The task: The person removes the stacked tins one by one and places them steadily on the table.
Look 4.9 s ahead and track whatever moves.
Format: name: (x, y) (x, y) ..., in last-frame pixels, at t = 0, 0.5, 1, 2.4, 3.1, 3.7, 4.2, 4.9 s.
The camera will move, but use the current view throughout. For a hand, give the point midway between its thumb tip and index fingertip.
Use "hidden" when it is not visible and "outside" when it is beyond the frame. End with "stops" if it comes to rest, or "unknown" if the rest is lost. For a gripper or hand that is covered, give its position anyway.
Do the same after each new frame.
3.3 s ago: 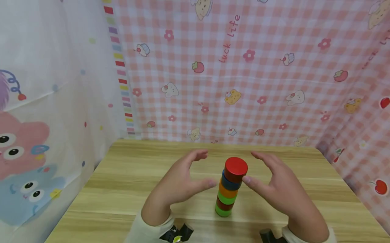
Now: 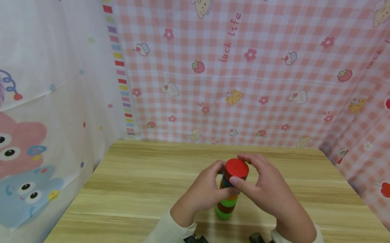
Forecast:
red round tin: (236, 170) (237, 171) (236, 171) (241, 166) (243, 164) (243, 163) stops
right hand: (231, 164) (231, 165) (231, 165) (235, 161) (236, 159) (237, 158) (239, 156) (240, 155)

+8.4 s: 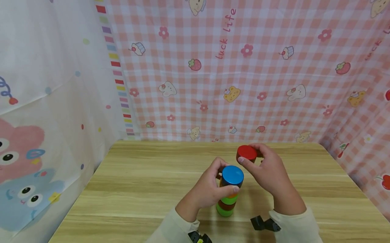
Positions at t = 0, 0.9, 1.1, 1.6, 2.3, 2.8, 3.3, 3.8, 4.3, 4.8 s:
red round tin: (246, 155) (244, 156) (244, 156) (243, 158) (241, 160) (240, 162) (237, 163) (236, 163) stops
right hand: (241, 150) (239, 151) (239, 151) (238, 152) (236, 154) (235, 157) (233, 158) (231, 161) (230, 163) (229, 166)

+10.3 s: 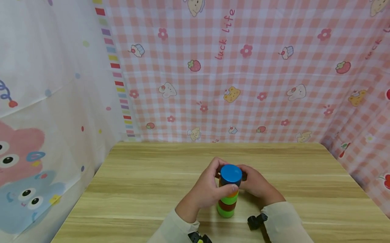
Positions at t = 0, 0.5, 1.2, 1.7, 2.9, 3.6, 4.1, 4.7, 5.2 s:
left hand: (231, 173) (232, 174) (233, 174) (233, 177) stops
right hand: (228, 174) (227, 174) (228, 171) (233, 161) (241, 147) (230, 160) (226, 170) stops

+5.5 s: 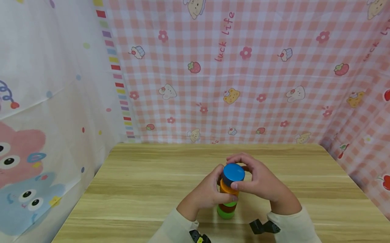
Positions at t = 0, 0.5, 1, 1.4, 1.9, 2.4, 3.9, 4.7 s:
blue round tin: (233, 175) (235, 173) (239, 171) (240, 169) (242, 168) (243, 166) (247, 165) (248, 165)
right hand: (227, 171) (228, 169) (232, 166) (233, 165) (235, 163) (236, 162) (240, 160) (242, 161)

